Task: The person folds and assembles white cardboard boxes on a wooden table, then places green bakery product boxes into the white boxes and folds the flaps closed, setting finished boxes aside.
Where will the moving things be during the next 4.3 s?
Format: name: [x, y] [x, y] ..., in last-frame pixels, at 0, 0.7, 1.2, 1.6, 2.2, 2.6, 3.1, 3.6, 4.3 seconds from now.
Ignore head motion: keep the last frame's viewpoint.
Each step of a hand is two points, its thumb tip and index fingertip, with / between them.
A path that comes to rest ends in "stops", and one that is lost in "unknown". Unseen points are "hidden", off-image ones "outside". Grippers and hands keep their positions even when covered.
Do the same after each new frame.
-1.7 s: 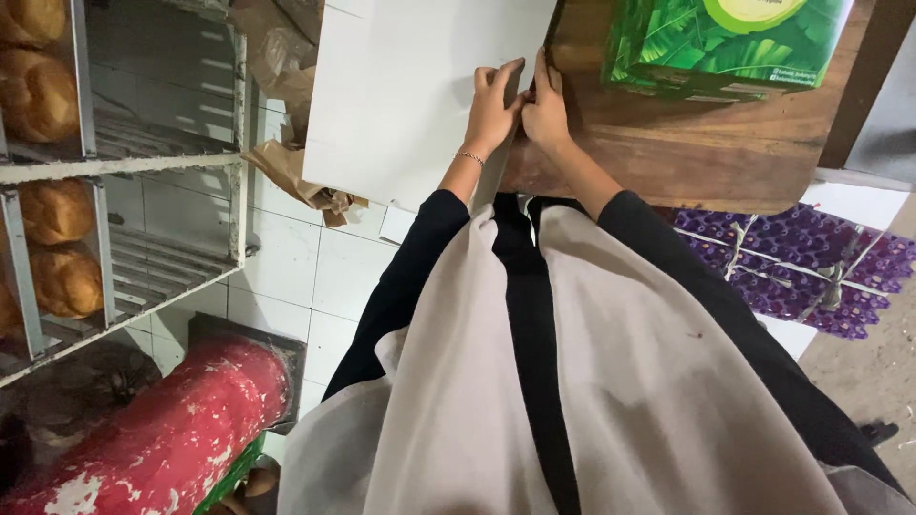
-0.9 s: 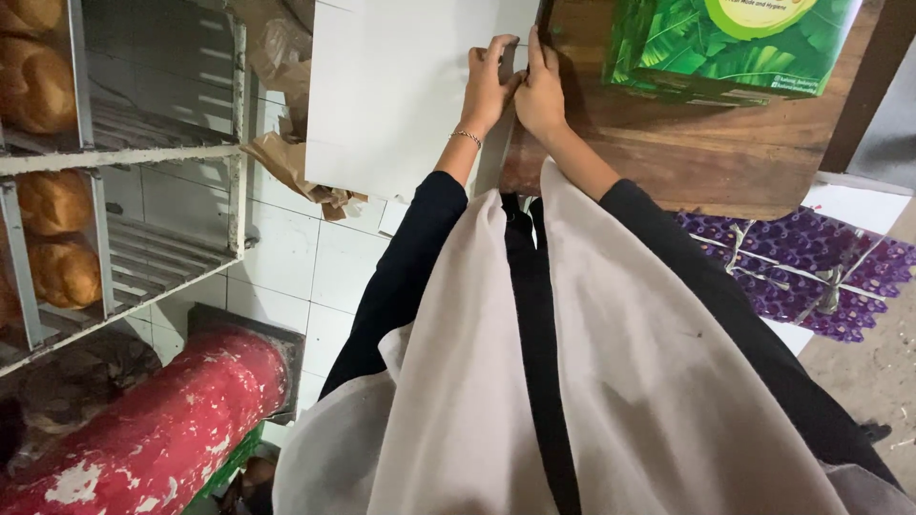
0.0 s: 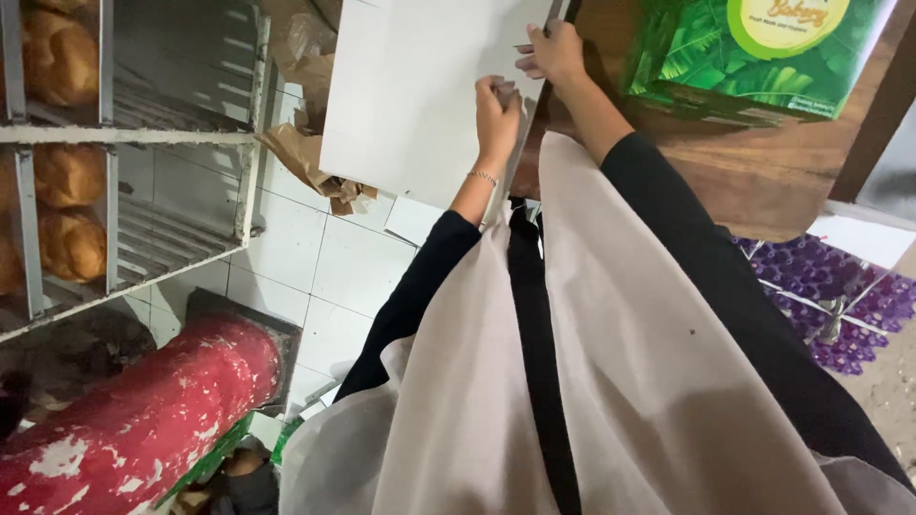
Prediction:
white and green cardboard box blank: [434, 89] [420, 92] [453, 92] [499, 105] [522, 113] [531, 117] stops
left hand: [516, 90]/[501, 76] [499, 129]/[489, 115] [364, 142]/[346, 137] [408, 138]/[400, 124] [415, 112]/[422, 117] [426, 125]/[425, 124] [439, 129]/[432, 137] [446, 136]/[442, 142] [442, 136]/[432, 146]
right hand: [530, 24]/[534, 23] outside unknown

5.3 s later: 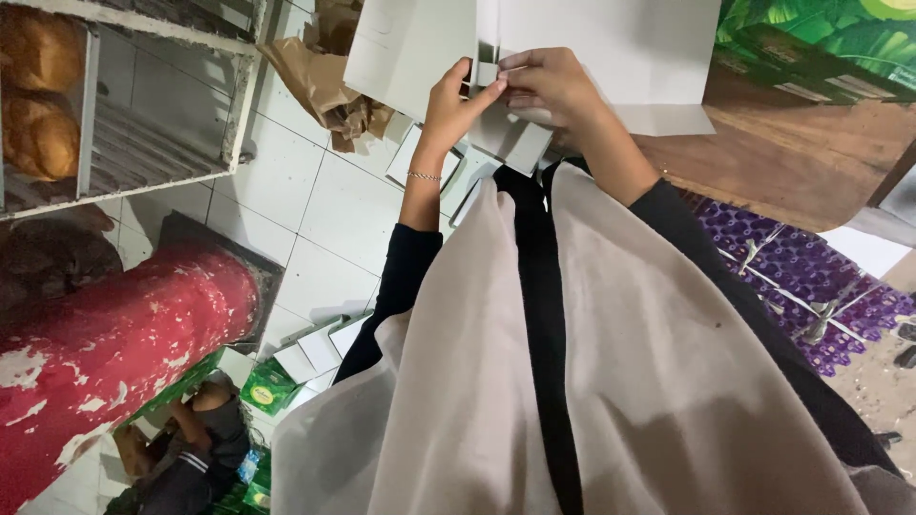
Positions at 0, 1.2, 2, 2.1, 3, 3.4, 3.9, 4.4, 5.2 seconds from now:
white and green cardboard box blank: [601, 54] [576, 58] [531, 62] [532, 63] [498, 54] [489, 53] [487, 55] [490, 58] [511, 52]
left hand: [502, 82]/[487, 73] [473, 84]/[459, 82] [471, 85]/[454, 55] [524, 117]/[515, 81] [537, 96]/[517, 85] [524, 90]/[524, 79] [517, 107]/[520, 81] [519, 104]/[521, 83] [536, 103]/[548, 97]
right hand: [507, 71]/[503, 68] [477, 83]/[471, 77] [631, 83]/[643, 67] [627, 95]/[639, 86] [559, 111]/[562, 111] [540, 99]/[545, 101] [538, 99]/[541, 105] [535, 109]/[546, 112] [543, 114]/[566, 120]

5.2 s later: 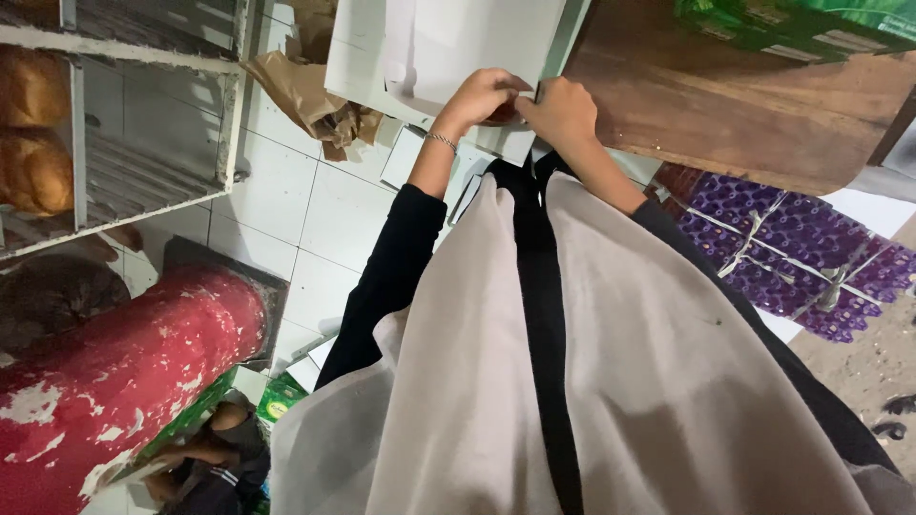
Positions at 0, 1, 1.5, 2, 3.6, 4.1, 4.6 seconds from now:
white and green cardboard box blank: [479, 43] [423, 17] [428, 41] [434, 46] [486, 19] [505, 18] [489, 27]
left hand: [511, 91]/[523, 85] [391, 91]/[409, 67] [304, 108]/[318, 108] [241, 66]/[229, 28] [403, 23]/outside [398, 10]/[391, 7] outside
right hand: [518, 102]/[542, 106] [457, 106]/[450, 104] unknown

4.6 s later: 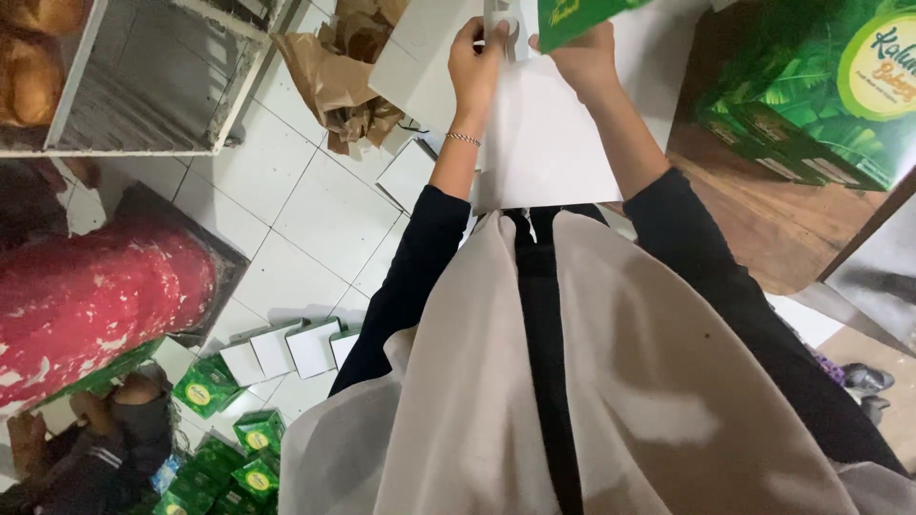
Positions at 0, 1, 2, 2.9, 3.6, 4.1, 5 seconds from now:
white and green cardboard box blank: [565, 86] [560, 92] [566, 91] [571, 87] [560, 80] [574, 77] [564, 61]
left hand: [504, 23]/[501, 27] [519, 19]/[506, 24] [533, 63]/[508, 25] [476, 52]/[472, 53] [476, 47]/[463, 44] [493, 54]/[479, 47] outside
right hand: [531, 39]/[547, 23] [533, 45]/[556, 38] [542, 35]/[543, 18] [482, 51]/[476, 49] [613, 37]/[648, 8] [642, 22]/outside [650, 32]/[666, 24]

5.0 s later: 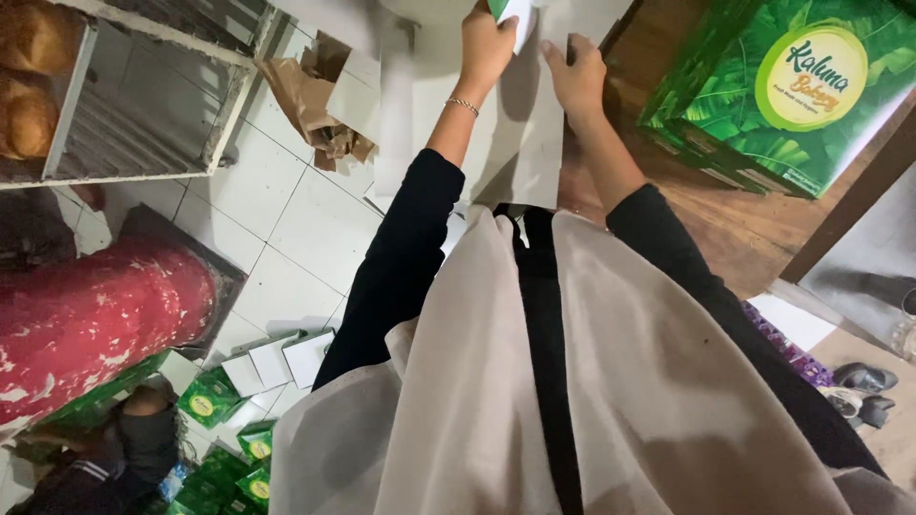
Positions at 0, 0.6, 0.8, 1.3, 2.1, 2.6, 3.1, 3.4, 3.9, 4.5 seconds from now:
white and green cardboard box blank: [479, 79] [463, 69] [462, 66] [466, 67] [482, 68] [495, 59] [500, 54] [512, 58] [517, 73] [526, 78]
left hand: [514, 16]/[505, 2] [516, 25]/[507, 16] [513, 22]/[504, 15] [523, 40]/[509, 39] [527, 54]/[534, 30] [552, 18]/[555, 20] [557, 22]/[568, 20] [512, 36]/[515, 29] [438, 80]/[433, 67] [469, 69]/[461, 67]
right hand: [552, 48]/[569, 39] [533, 18]/[546, 19] [531, 18]/[544, 17] [535, 18]/[553, 24] [564, 28]/[572, 23] [569, 39]/[588, 28] [580, 38]/[601, 23] [595, 15]/[606, 3] unknown

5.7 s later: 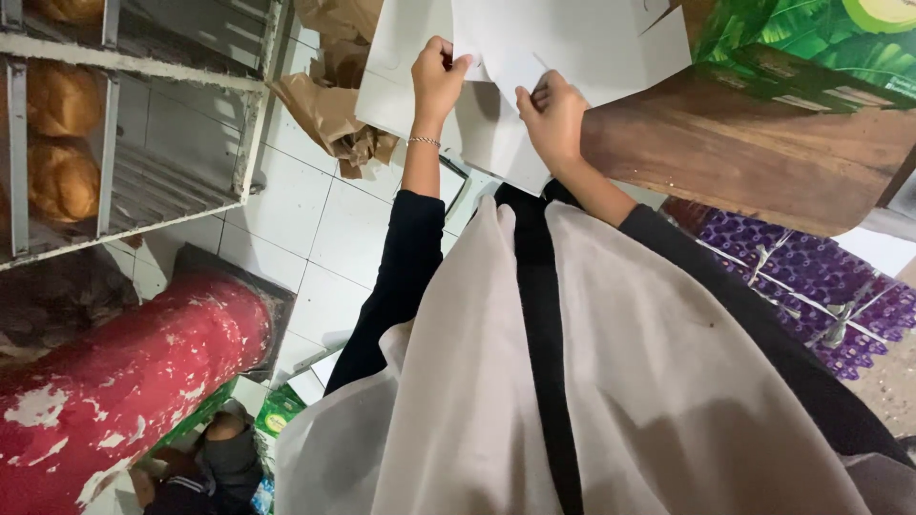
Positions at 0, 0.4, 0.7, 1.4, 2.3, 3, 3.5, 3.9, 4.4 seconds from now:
white and green cardboard box blank: [537, 50] [548, 47] [550, 44] [551, 45] [555, 48] [554, 48] stops
left hand: [469, 56]/[453, 60] [486, 67]/[468, 71] [481, 67]/[465, 72] [492, 61]/[476, 71] [499, 57]/[488, 62] [514, 76]/[492, 70] [508, 72]/[490, 75] [494, 71]/[480, 70] [494, 65]/[478, 71]
right hand: [519, 88]/[537, 96] [502, 63]/[515, 59] [497, 90]/[501, 61] [510, 75]/[516, 56] [514, 70]/[522, 51] [521, 68]/[521, 57] [511, 69]/[508, 57] [504, 65]/[498, 57] [491, 66]/[485, 63]

